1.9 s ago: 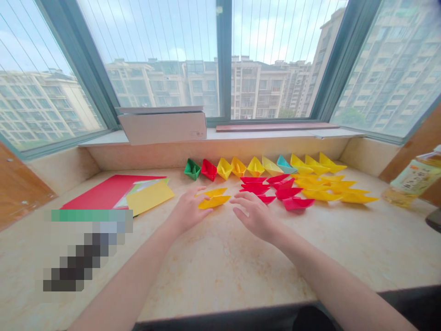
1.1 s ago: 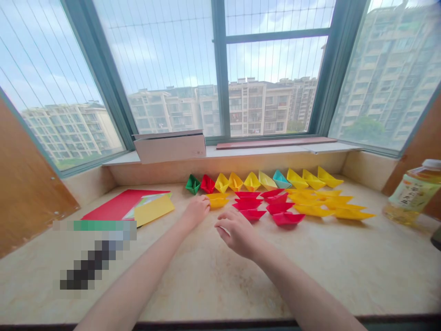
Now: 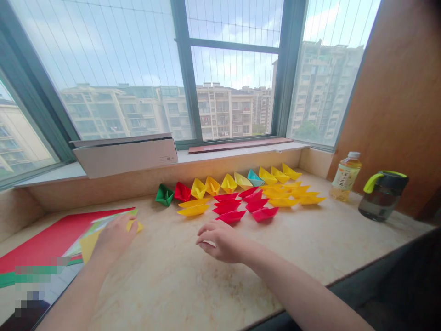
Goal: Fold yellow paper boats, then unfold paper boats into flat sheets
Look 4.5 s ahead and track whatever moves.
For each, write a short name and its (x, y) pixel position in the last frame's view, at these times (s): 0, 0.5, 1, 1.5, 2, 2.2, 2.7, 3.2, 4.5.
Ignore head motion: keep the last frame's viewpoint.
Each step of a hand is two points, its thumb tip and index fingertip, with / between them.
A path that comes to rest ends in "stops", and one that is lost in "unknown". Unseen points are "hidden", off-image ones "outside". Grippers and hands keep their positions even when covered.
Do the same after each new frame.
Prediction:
yellow paper sheet: (110, 234) (108, 232) (105, 236) (118, 223) (161, 241) (163, 241) (182, 221) (180, 224) (189, 221)
left hand: (135, 221)/(135, 219) (132, 232)/(127, 240) (133, 234)/(130, 241) (114, 216)/(121, 219) (155, 220)/(163, 220) (159, 219)/(167, 221) (167, 225)/(176, 224) (166, 230)/(175, 216) (185, 215)/(184, 221)
right hand: (200, 247)/(197, 248) (200, 253)/(194, 255) (202, 253)/(195, 255) (202, 252)/(196, 255) (199, 231)/(192, 227) (211, 216)/(196, 228) (211, 216)/(210, 207) (206, 229)/(201, 218) (208, 215)/(206, 220)

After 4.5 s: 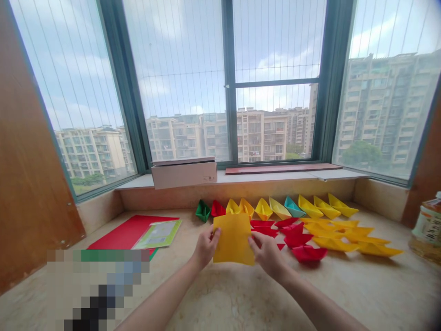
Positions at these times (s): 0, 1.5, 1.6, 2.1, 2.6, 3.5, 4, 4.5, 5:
yellow paper sheet: (233, 239) (241, 266) (241, 266) (239, 261) (240, 268) (241, 270) (242, 269) (242, 258) (243, 261)
left hand: (225, 232)/(222, 237) (238, 252)/(238, 261) (237, 250)/(238, 261) (236, 242)/(232, 258) (237, 246)/(238, 251) (238, 248)/(240, 249) (240, 253)/(243, 259) (240, 252)/(237, 271) (240, 255)/(235, 275)

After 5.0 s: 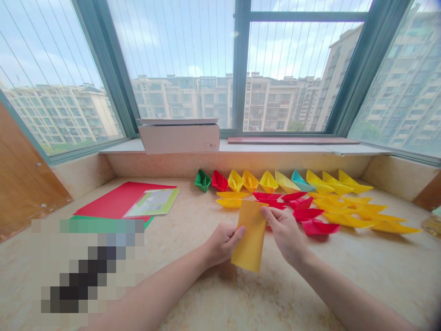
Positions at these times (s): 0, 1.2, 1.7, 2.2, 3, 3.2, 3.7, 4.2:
yellow paper sheet: (249, 235) (252, 214) (251, 206) (246, 211) (233, 209) (239, 215) (251, 229) (252, 231)
left hand: (247, 229)/(238, 248) (250, 229)/(248, 245) (246, 221)/(246, 239) (246, 226)/(250, 247) (237, 211)/(243, 237) (242, 218)/(245, 246) (252, 234)/(253, 250) (253, 236)/(254, 252)
right hand: (264, 208)/(252, 210) (259, 211)/(252, 216) (255, 215)/(254, 228) (252, 218)/(251, 233) (247, 227)/(252, 246) (256, 218)/(256, 240) (262, 209)/(256, 224) (265, 206)/(255, 209)

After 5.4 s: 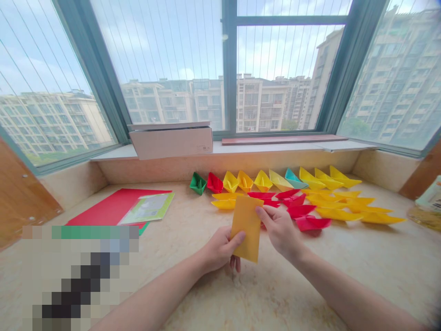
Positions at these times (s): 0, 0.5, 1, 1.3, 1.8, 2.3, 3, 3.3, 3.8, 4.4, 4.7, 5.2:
yellow paper sheet: (246, 228) (249, 221) (245, 211) (240, 206) (237, 203) (233, 210) (230, 216) (230, 216) (237, 211) (243, 211) (241, 225) (240, 236)
left hand: (247, 234)/(247, 244) (247, 232)/(247, 251) (243, 227)/(243, 247) (238, 221)/(241, 241) (231, 215)/(237, 231) (222, 212)/(236, 224) (229, 219)/(237, 225) (232, 217)/(234, 223) (237, 223)/(237, 238) (228, 211)/(230, 221) (229, 224)/(231, 220) (228, 225)/(231, 217)
right hand: (256, 207)/(250, 215) (255, 209)/(248, 214) (250, 213)/(250, 225) (246, 218)/(242, 229) (245, 220)/(247, 237) (248, 217)/(246, 237) (247, 220)/(240, 206) (239, 251)/(238, 208) (263, 202)/(254, 204) (260, 206)/(253, 210) (254, 220)/(247, 212) (252, 231)/(241, 216)

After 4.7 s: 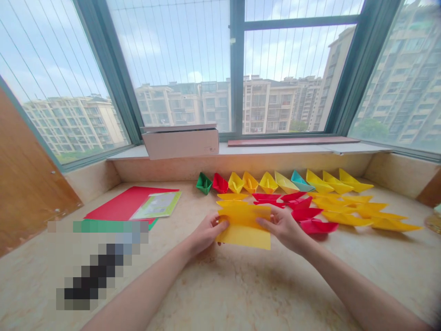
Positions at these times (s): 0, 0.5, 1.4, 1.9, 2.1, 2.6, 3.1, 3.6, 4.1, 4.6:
yellow paper sheet: (245, 224) (244, 235) (245, 242) (245, 230) (244, 227) (247, 233) (248, 231) (245, 234) stops
left hand: (233, 223)/(235, 220) (233, 223)/(236, 216) (228, 220)/(232, 224) (228, 216)/(229, 214) (227, 215)/(228, 214) (231, 220)/(228, 219) (232, 221)/(229, 219) (234, 222)/(233, 222) stops
right hand: (258, 220)/(251, 212) (255, 230)/(245, 216) (265, 241)/(258, 246) (259, 218)/(252, 204) (266, 206)/(256, 200) (257, 216)/(251, 210) (261, 208)/(254, 212) (258, 211)/(253, 214) stops

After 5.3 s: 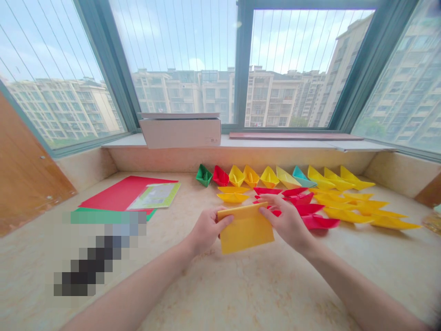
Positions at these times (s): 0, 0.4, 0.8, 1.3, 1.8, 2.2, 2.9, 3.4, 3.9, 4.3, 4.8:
yellow paper sheet: (246, 228) (244, 244) (251, 256) (254, 259) (259, 268) (260, 270) (253, 252) (244, 233) (239, 218) (241, 214) (245, 243)
left hand: (235, 218)/(236, 218) (241, 239)/(245, 237) (246, 236)/(240, 244) (246, 234)/(240, 246) (250, 242)/(248, 251) (250, 236)/(248, 251) (242, 223)/(246, 229) (233, 211)/(236, 212) (226, 203)/(230, 204) (227, 206)/(230, 202) (248, 251)/(252, 254)
right hand: (260, 208)/(258, 198) (247, 236)/(245, 240) (245, 237)/(247, 232) (251, 227)/(254, 235) (246, 230)/(245, 237) (247, 229)/(245, 234) (251, 229)/(255, 238) (255, 214)/(260, 225) (265, 205)/(255, 195) (259, 227)/(252, 210) (258, 225)/(252, 221)

